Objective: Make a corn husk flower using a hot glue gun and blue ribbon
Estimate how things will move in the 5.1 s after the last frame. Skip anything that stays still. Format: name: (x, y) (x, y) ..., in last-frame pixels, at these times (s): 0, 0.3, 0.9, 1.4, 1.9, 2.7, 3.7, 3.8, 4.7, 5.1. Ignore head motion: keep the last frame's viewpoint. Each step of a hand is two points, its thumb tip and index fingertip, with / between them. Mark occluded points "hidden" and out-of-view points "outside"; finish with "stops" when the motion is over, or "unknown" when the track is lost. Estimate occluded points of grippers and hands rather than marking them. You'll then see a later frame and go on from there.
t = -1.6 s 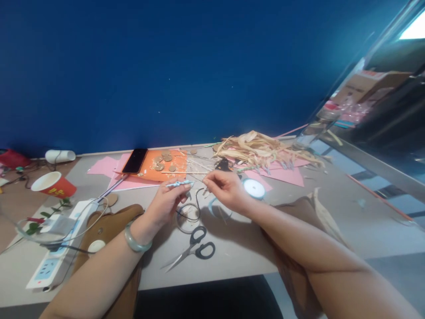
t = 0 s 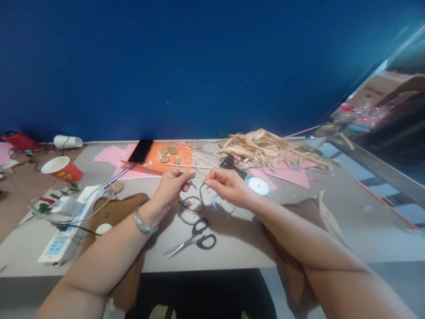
stick wrapped in light blue ribbon: (188, 174) (187, 171) (188, 175) (181, 166) (186, 166) (190, 169) (187, 170) (188, 171) (197, 183) (199, 185)
left hand: (197, 170)/(191, 180) (193, 169)/(190, 176) (189, 163)/(180, 162) (194, 166)/(187, 178) (197, 171)/(197, 176) (196, 170)/(200, 165) (189, 165)/(192, 169) (189, 166)/(194, 170) (195, 171)/(201, 174) (200, 176)/(205, 179)
right hand: (204, 182)/(208, 187) (205, 180)/(204, 182) (205, 182)/(202, 186) (204, 182)/(204, 181) (202, 178)/(205, 186) (206, 172)/(206, 180) (200, 187)/(198, 182) (200, 184)/(199, 181) (197, 186)/(201, 194) (200, 185)/(207, 196)

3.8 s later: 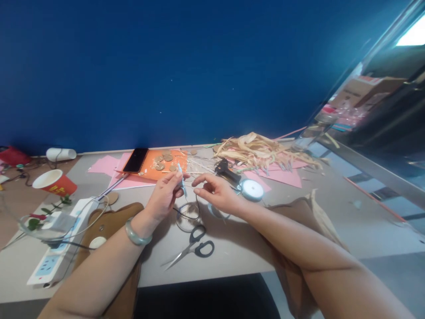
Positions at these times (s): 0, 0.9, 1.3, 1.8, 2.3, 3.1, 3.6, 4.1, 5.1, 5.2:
stick wrapped in light blue ribbon: (182, 177) (191, 189) (193, 191) (194, 187) (192, 191) (194, 193) (194, 188) (187, 185) (196, 203) (196, 203)
left hand: (182, 172)/(187, 176) (188, 177)/(194, 180) (193, 182)/(199, 184) (194, 183)/(197, 178) (189, 183)/(192, 185) (193, 187)/(193, 190) (196, 186)/(195, 186) (186, 175)/(183, 173) (204, 190)/(204, 196) (203, 189)/(203, 195)
right hand: (195, 190)/(194, 187) (191, 193)/(196, 200) (193, 191)/(201, 202) (194, 190)/(199, 198) (194, 196)/(197, 204) (194, 197)/(199, 207) (194, 190)/(201, 201) (190, 196)/(195, 201) (207, 171)/(211, 176) (207, 170)/(212, 175)

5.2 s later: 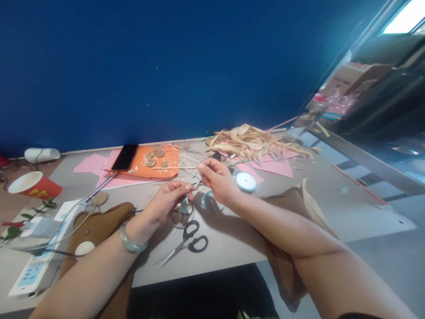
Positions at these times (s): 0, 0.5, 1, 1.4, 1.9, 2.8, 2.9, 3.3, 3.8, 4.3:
stick wrapped in light blue ribbon: (187, 199) (185, 198) (186, 188) (189, 183) (191, 180) (181, 167) (179, 167) (168, 171) (170, 170) (185, 148)
left hand: (194, 185)/(195, 191) (193, 185)/(191, 190) (191, 183)/(187, 187) (193, 187)/(184, 186) (187, 181)/(187, 186) (184, 175)/(182, 182) (181, 172)/(180, 178) (176, 171)/(170, 170) (176, 171)/(172, 169) (193, 190)/(193, 190)
right hand: (197, 164)/(203, 170) (197, 164)/(200, 169) (189, 177)/(194, 180) (188, 180)/(195, 181) (186, 184)/(192, 185) (198, 162)/(196, 170) (195, 166)/(195, 175) (184, 177)/(185, 180) (183, 184)/(186, 192) (193, 149)/(191, 148)

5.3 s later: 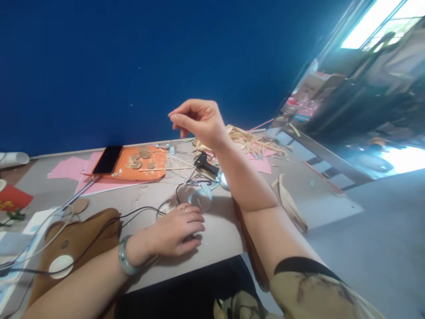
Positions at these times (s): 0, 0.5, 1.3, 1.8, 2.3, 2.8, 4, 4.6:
brown bear-shaped hand warmer pad: (251, 244) (251, 244) (251, 244) (268, 241) (249, 227) stops
left hand: (199, 243)/(203, 235) (196, 237)/(196, 235) (194, 233)/(194, 233) (193, 228)/(191, 229) (191, 222)/(187, 224) (172, 182)/(173, 175) (169, 185)/(169, 191) (165, 175)/(162, 192)
right hand: (171, 115)/(173, 119) (210, 109)/(212, 136) (227, 163)/(222, 154) (233, 193)/(243, 199) (218, 179)/(218, 180) (181, 172)/(176, 175) (172, 184)/(170, 193) (172, 179)/(171, 185)

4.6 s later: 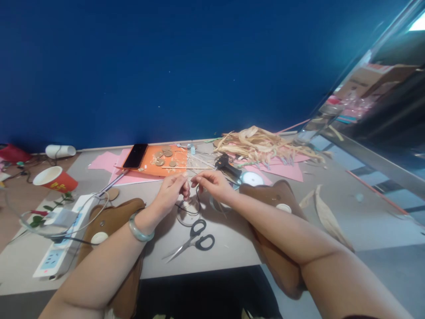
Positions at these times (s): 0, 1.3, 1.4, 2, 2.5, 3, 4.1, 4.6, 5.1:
left hand: (189, 173)/(184, 189) (195, 182)/(199, 177) (194, 184)/(199, 177) (204, 196)/(199, 204) (196, 183)/(189, 182) (194, 182)/(190, 190) outside (107, 313)/outside (159, 242)/(149, 256)
right hand: (195, 177)/(193, 184) (199, 173)/(200, 177) (199, 172)/(202, 175) (193, 181)/(196, 181) (194, 177)/(198, 186) (194, 181)/(190, 178) (215, 198)/(218, 200) (202, 238)/(204, 235) (203, 234)/(207, 235)

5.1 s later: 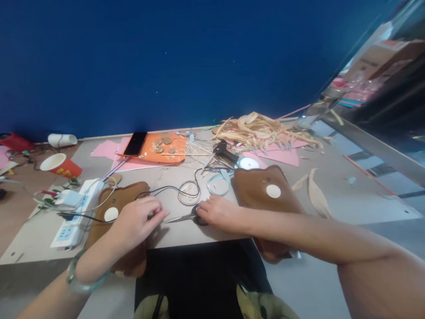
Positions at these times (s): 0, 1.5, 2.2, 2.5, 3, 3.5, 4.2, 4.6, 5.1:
small corn husk piece: hidden hidden hidden hidden (178, 171) (175, 163) (181, 162) (168, 161) (169, 161)
left hand: (160, 217)/(151, 230) (180, 180)/(179, 182) (180, 179)/(178, 178) (183, 179)/(180, 173) (183, 174)/(179, 172) (179, 167)/(173, 165) (182, 165)/(176, 169) (178, 161)/(167, 170) (177, 160)/(167, 170)
right hand: (200, 213)/(204, 214) (188, 189)/(190, 190) (190, 169)/(188, 170) (201, 161)/(198, 161) (196, 170)/(194, 172) (188, 186)/(191, 187) (181, 167)/(184, 168) (181, 168)/(181, 170) (181, 170)/(180, 171)

